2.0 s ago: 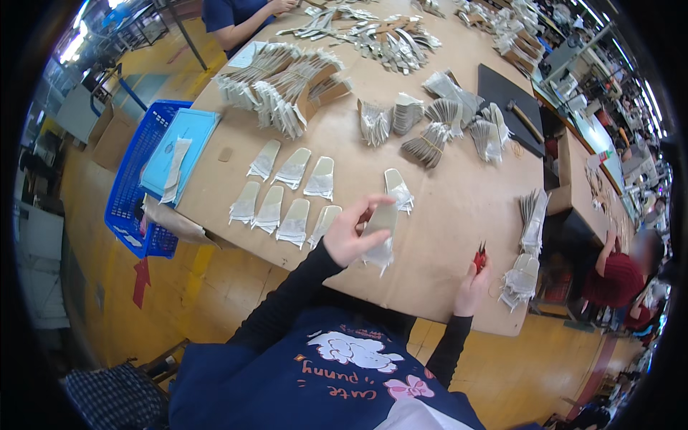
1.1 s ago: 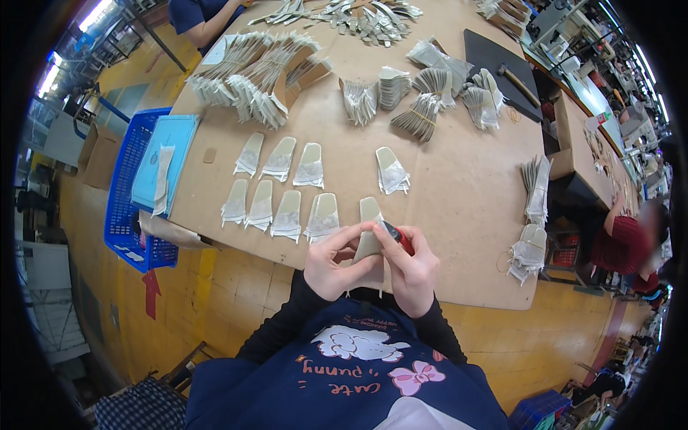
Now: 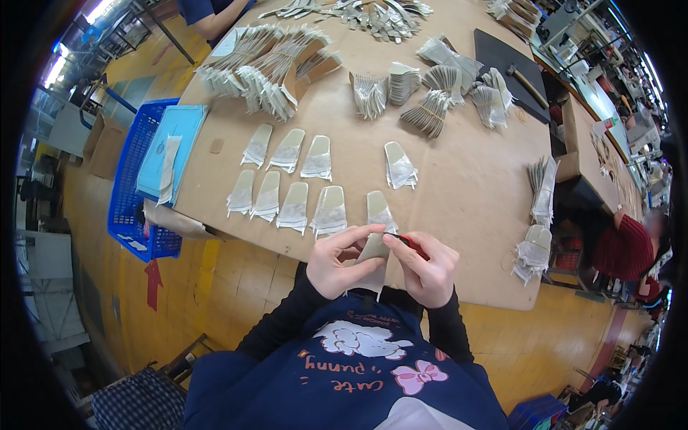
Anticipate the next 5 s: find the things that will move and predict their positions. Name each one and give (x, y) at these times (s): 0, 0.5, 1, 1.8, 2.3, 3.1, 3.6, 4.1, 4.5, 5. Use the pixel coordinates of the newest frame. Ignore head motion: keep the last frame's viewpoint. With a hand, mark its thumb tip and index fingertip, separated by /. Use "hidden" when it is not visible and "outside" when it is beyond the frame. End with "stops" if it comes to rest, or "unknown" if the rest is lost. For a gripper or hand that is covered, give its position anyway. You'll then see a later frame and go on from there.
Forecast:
red thread snips: (410, 246) (472, 230) (476, 239) (476, 239) (476, 239) (476, 239) (476, 239) (476, 239) (476, 239) (453, 258)
small stack of beige tabs: (372, 261) (355, 197) (349, 156) stops
small stack of beige tabs: (241, 192) (241, 192) (241, 192) (216, 206) (213, 211) stops
small stack of beige tabs: (267, 197) (267, 197) (267, 197) (267, 197) (264, 196) (238, 222) stops
small stack of beige tabs: (294, 206) (294, 206) (294, 206) (294, 206) (294, 206) (293, 203) (256, 234) (264, 234) stops
small stack of beige tabs: (329, 211) (329, 211) (329, 211) (329, 211) (329, 211) (329, 211) (329, 211) (311, 227) (295, 242) (295, 242)
small stack of beige tabs: (380, 212) (380, 212) (380, 212) (380, 212) (380, 212) (380, 212) (380, 212) (380, 212) (380, 212) (392, 234)
left hand: (378, 265)/(381, 225) (345, 194)/(343, 165) (318, 148)/(314, 129) (221, 212)/(212, 205) (274, 206)/(264, 200) (303, 206)/(293, 197) (300, 222)/(285, 210) (318, 236)/(312, 220) (344, 235)/(334, 219) (391, 236)/(390, 213)
right hand: (403, 255)/(388, 235) (466, 239)/(480, 221) (394, 242)/(394, 226) (396, 237)/(396, 223) (397, 237)/(397, 222) (397, 238)/(397, 224) (396, 237)/(396, 224) (397, 239)/(397, 225) (479, 233)/(487, 220) (443, 257)/(451, 240)

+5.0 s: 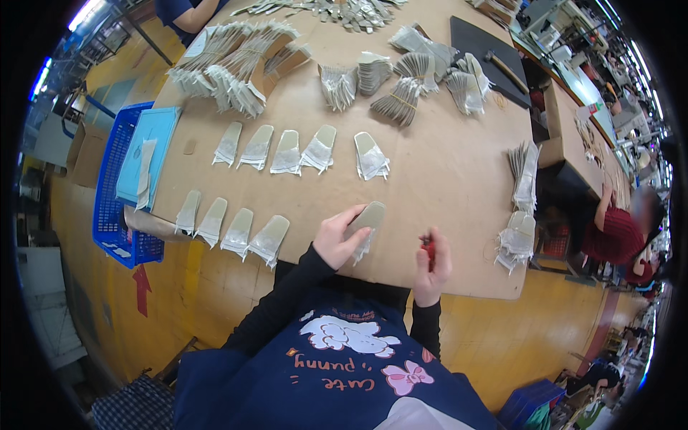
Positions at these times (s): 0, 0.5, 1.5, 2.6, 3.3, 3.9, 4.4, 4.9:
red thread snips: (429, 249) (393, 233) (387, 248) (459, 236) stops
small stack of beige tabs: (227, 144) (227, 144) (227, 144) (227, 144) (227, 144) (207, 152) (188, 172) (188, 172)
small stack of beige tabs: (256, 147) (256, 147) (256, 147) (256, 147) (256, 147) (256, 147) (256, 147) (222, 163)
small stack of beige tabs: (365, 227) (347, 243) (336, 261) (338, 232) (306, 253) stops
left hand: (365, 228)/(363, 205) (351, 250)/(357, 224) (338, 266)/(350, 242) (331, 237)/(332, 215) (233, 173)/(225, 160) (213, 160)/(206, 150) (260, 148)/(249, 135) (236, 167)/(225, 156)
right hand: (420, 248)/(427, 231) (377, 242)/(372, 220) (378, 259)/(365, 238) (347, 242)/(349, 216) (315, 238)/(309, 223) (317, 232)/(311, 222) stops

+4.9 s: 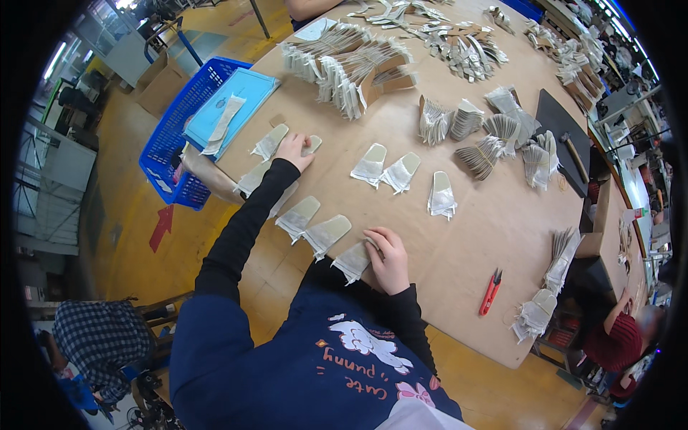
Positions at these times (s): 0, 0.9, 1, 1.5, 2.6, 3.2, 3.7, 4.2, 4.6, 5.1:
small stack of beige tabs: (370, 164) (351, 176) (347, 174) (329, 163) stops
small stack of beige tabs: (441, 196) (441, 196) (441, 196) (441, 196) (441, 196) (397, 198) (384, 204) stops
rubber-banded bundle of brownish tabs: (478, 158) (478, 158) (478, 158) (478, 158) (478, 158) (478, 158) (478, 158) (477, 149) (513, 208) (542, 237)
left hand: (313, 156)/(307, 143) (352, 183)/(345, 157) (346, 185)/(339, 162) (352, 167)/(349, 154) (415, 201)/(412, 187) (394, 217)/(399, 209) (399, 272)/(409, 264) (418, 305)/(414, 299) stops

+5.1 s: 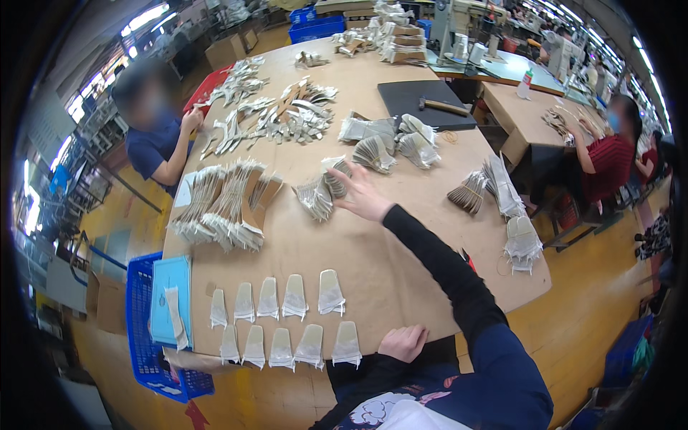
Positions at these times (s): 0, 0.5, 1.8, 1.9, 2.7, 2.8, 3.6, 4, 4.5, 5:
thick bundle of pale tabs: (337, 176) (370, 186) (443, 175) stops
fanned bundle of frayed tabs: (313, 199) (313, 199) (412, 187) stops
bundle of long white pieces: (503, 186) (503, 186) (503, 186) (503, 186) (395, 278) (394, 283) (330, 291) (390, 289) (440, 303) (427, 305)
thin rubber band: hidden hidden hidden hidden hidden (416, 290) (504, 262) stops
left hand: (426, 330)/(420, 332) (426, 330)/(421, 332) (422, 332)/(418, 331) (421, 332)/(418, 332) (401, 284)/(404, 272) (399, 286)/(401, 274) (317, 288)/(319, 270) (374, 289)/(385, 274) (427, 307)/(415, 284) (414, 319)/(424, 298)
right hand: (341, 202)/(333, 171) (384, 195)/(381, 184) (414, 202)/(417, 181) (442, 192)/(450, 172) (427, 304)/(416, 267) (428, 299)/(418, 273) (506, 258)/(507, 261) (468, 301)/(461, 289) (470, 281)/(430, 275) (431, 291)/(441, 263)

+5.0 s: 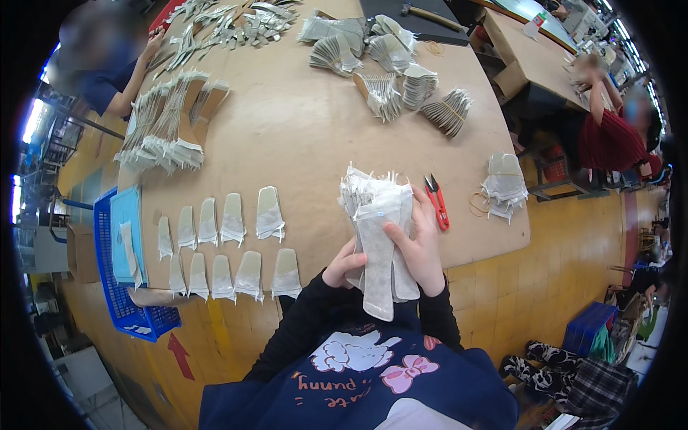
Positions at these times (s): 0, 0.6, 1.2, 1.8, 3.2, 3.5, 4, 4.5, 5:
red thread snips: (436, 202) (436, 202) (463, 196) (479, 201) stops
bundle of long white pieces: (381, 239) (339, 246) (349, 242) (333, 228) (346, 231) (339, 226) (317, 260) (324, 250) (312, 255)
left hand: (360, 256)/(380, 228) (349, 258)/(350, 218) (348, 253)/(362, 235) (352, 256)/(351, 227) (358, 260)/(357, 231) (356, 258)/(358, 230) (335, 285)/(339, 258) (339, 277)/(335, 251) (327, 279)/(327, 255)
right hand: (384, 225)/(401, 190) (353, 248)/(366, 206) (471, 200)/(472, 187) (361, 271)/(358, 249) (434, 223)/(456, 198) (373, 248)/(380, 230) (371, 248)/(376, 218) (356, 268)/(363, 257) (380, 246)/(386, 220)

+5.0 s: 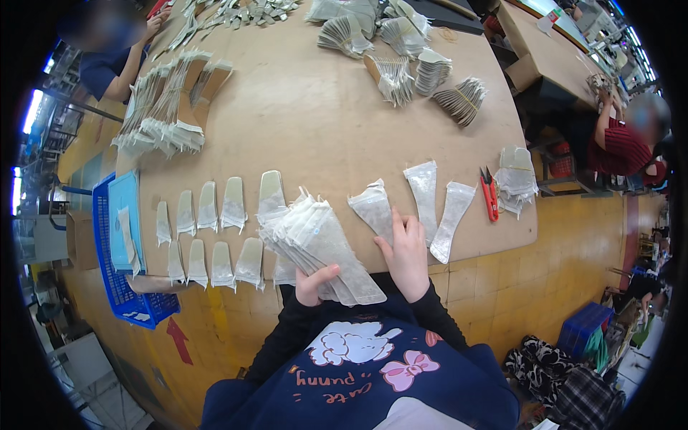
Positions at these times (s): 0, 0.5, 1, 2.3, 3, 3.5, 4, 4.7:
bundle of long white pieces: (317, 245) (315, 243) (308, 245) (347, 232) (336, 231) (337, 233) (323, 233) (281, 245)
long white flared piece: (377, 214) (350, 152) (314, 123) stops
long white flared piece: hidden hidden hidden hidden (404, 210) (388, 195) (388, 195) hidden
long white flared piece: hidden hidden hidden hidden (426, 234) (409, 245) (397, 230) (327, 126)
left hand: (331, 268)/(331, 243) (325, 266)/(333, 236) (302, 266)/(323, 234) (351, 251)/(349, 223) (346, 247)/(346, 222) (349, 250)/(344, 222) (339, 259)/(340, 233) (276, 264)/(291, 231)
right hand: (386, 236)/(393, 209) (363, 180)/(369, 146) (328, 179)/(328, 162) (377, 252)/(380, 232) (415, 237)/(419, 221) (409, 243)/(402, 234) (393, 248)/(392, 239) (327, 152)/(338, 117)

